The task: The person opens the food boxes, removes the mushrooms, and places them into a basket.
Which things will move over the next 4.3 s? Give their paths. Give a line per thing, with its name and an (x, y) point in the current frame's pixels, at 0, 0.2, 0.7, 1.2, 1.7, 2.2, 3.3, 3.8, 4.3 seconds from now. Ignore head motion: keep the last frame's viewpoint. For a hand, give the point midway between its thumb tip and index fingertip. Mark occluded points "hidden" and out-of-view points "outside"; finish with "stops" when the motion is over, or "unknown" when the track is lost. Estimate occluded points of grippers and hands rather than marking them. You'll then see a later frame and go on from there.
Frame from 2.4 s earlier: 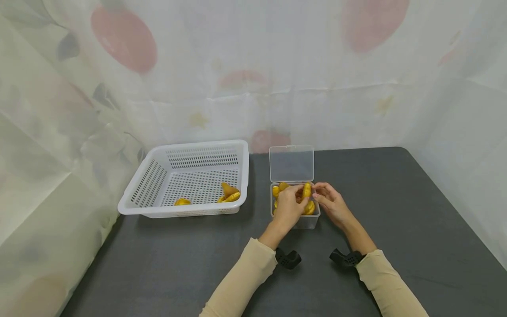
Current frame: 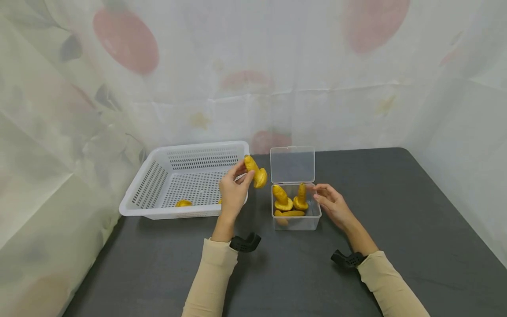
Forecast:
yellow mushroom: (256, 173) (246, 170) (226, 167) (214, 170) (227, 186) stops
left hand: (244, 165) (233, 163) (213, 163) (202, 165) (208, 166) (221, 166) (262, 174) (281, 181) (291, 185)

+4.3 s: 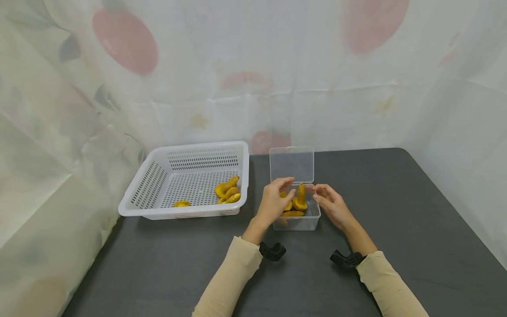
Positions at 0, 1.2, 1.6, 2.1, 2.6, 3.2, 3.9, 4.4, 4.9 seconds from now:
yellow mushroom: (300, 198) (300, 199) (300, 201) (301, 201) (300, 198) (293, 190) (268, 177) (240, 167) (216, 167)
left hand: (290, 185) (298, 191) (296, 195) (296, 194) (292, 191) (283, 184) (255, 174) (225, 166) (201, 166)

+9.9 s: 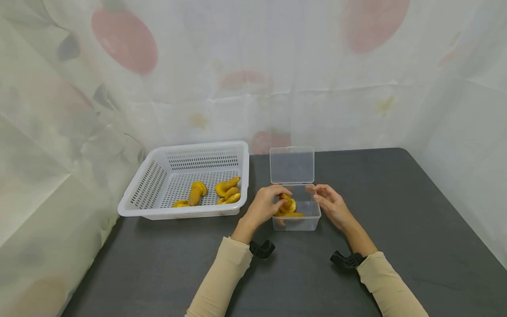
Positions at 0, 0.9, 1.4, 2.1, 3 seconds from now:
yellow mushroom: (288, 203) (291, 197) (287, 186) (270, 172) (241, 159)
left hand: (284, 199) (283, 191) (274, 182) (256, 172) (227, 159)

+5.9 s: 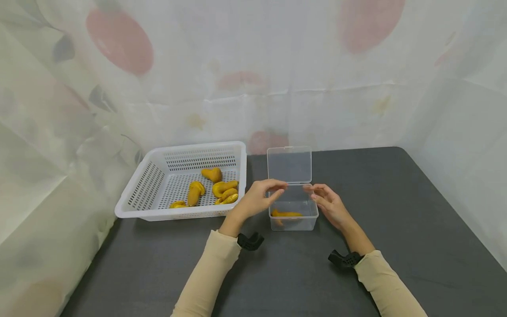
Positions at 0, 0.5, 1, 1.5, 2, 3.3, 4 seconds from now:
yellow mushroom: (285, 215) (285, 215) (288, 215) (294, 212) (296, 208) (284, 192) (245, 173)
left hand: (282, 191) (292, 206) (288, 212) (289, 211) (291, 205) (278, 189) (235, 171)

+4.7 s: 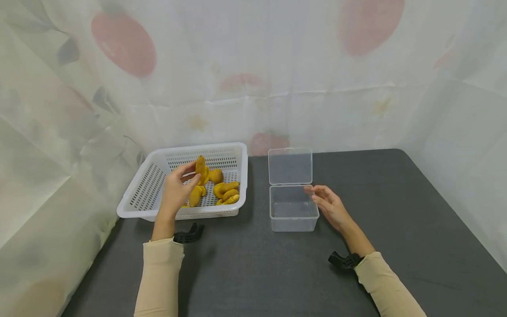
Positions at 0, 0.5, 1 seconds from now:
yellow mushroom: (202, 170) (183, 174) (184, 176)
left hand: (192, 169) (173, 172) (169, 177)

